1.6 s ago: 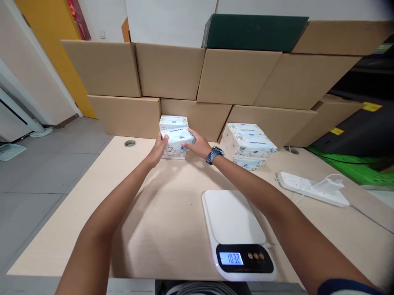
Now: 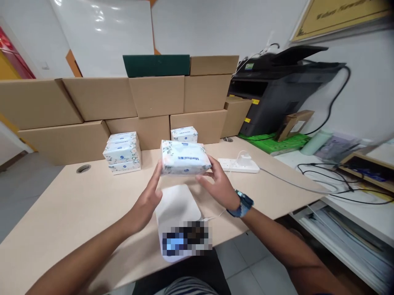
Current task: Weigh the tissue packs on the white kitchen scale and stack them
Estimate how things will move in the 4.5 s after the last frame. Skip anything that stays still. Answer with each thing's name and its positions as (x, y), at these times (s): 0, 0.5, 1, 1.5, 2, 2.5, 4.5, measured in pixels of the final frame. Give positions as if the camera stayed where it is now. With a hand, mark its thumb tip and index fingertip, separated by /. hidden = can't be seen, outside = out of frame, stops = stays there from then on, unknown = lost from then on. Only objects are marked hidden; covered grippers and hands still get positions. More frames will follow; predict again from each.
Manhua floral tissue pack: (184, 157) (179, 201) (181, 198) (181, 198) (181, 198) (181, 198) (129, 182)
right hand: (196, 173)/(201, 153) (194, 214)/(195, 187) (209, 204)/(203, 180) (224, 198)/(214, 180) (213, 206)/(211, 183) (214, 203)/(211, 184) (139, 187)/(136, 176)

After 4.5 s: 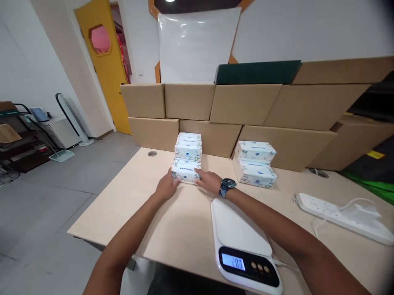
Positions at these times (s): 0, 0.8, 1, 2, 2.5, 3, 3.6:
Manhua floral tissue pack: (186, 170) (196, 164) stops
Manhua floral tissue pack: (257, 174) (257, 174) (264, 163) (244, 198) stops
left hand: (179, 176)/(174, 166) (235, 166)/(227, 162) (256, 152)/(256, 158) (209, 195)/(209, 189) (210, 193)/(209, 189) (211, 195)/(210, 191) (210, 196)/(211, 191)
right hand: (196, 178)/(194, 168) (282, 163)/(285, 164) (280, 156)/(269, 160) (281, 193)/(266, 187) (290, 201)/(277, 187) (285, 202)/(271, 188) (283, 203)/(271, 188)

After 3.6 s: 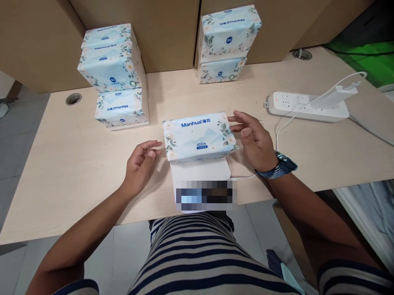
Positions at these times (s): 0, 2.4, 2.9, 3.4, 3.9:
Manhua floral tissue pack: (228, 34) outside (194, 145) (200, 145) (200, 145)
right hand: (241, 129)/(230, 110) outside (236, 177)/(230, 142) (235, 123)/(217, 104) (237, 129)/(221, 108)

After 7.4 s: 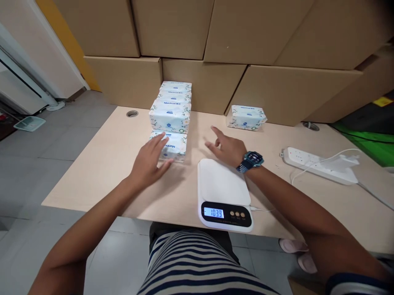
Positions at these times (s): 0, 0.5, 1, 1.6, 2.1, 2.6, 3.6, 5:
Manhua floral tissue pack: (171, 145) (168, 153) stops
Manhua floral tissue pack: (246, 117) (250, 109) (253, 121) (240, 166) (240, 166) (240, 166) (207, 141) (168, 129)
left hand: (173, 161)/(171, 139) (253, 104)/(243, 109) unknown
right hand: (206, 144)/(212, 128) (258, 112)/(261, 106) (283, 150)/(279, 129) (275, 198)/(273, 176) (275, 195)/(273, 179) (279, 196)/(278, 177) (245, 225)/(241, 156) (237, 161)/(232, 151)

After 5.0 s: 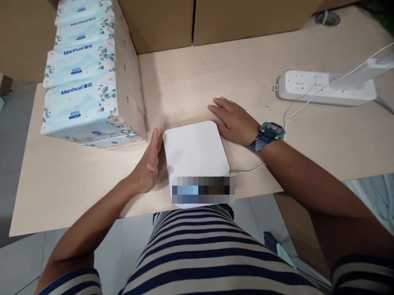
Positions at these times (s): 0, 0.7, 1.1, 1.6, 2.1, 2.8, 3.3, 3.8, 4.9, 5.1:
Manhua floral tissue pack: (86, 109) (86, 109) (86, 109) (86, 109) (86, 109) (86, 109) (86, 109) (91, 122) (199, 140) (199, 140)
left hand: (149, 171)/(158, 128) (149, 170)/(157, 131) (164, 166)/(158, 128) (176, 166)/(163, 132) (150, 169)/(151, 156) (29, 150)/(33, 117) (33, 161)/(29, 119) (68, 195)/(9, 153) (146, 172)/(139, 142) (147, 174)/(142, 143)
right hand: (211, 123)/(204, 110) (211, 124)/(205, 111) (209, 121)/(204, 111) (205, 137)/(204, 118) (199, 130)/(204, 77) (130, 152)/(153, 93) (139, 144)/(145, 91) (148, 167)/(150, 90) (253, 114)/(248, 100) (254, 114)/(247, 99)

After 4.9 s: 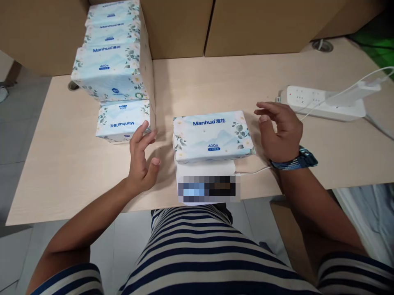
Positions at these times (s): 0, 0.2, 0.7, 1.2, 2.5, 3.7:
Manhua floral tissue pack: (212, 136) (212, 136) (212, 136) (280, 103) (218, 53) (215, 52)
left hand: (159, 163)/(156, 133) (160, 165)/(159, 135) (162, 165)/(160, 135) (240, 150)/(236, 100) (156, 142)/(170, 131) (34, 126)/(31, 100)
right hand: (261, 117)/(256, 105) (262, 117)/(256, 104) (261, 120)/(261, 102) (276, 138)/(311, 96) (228, 66)/(218, 48) (204, 56)/(207, 30)

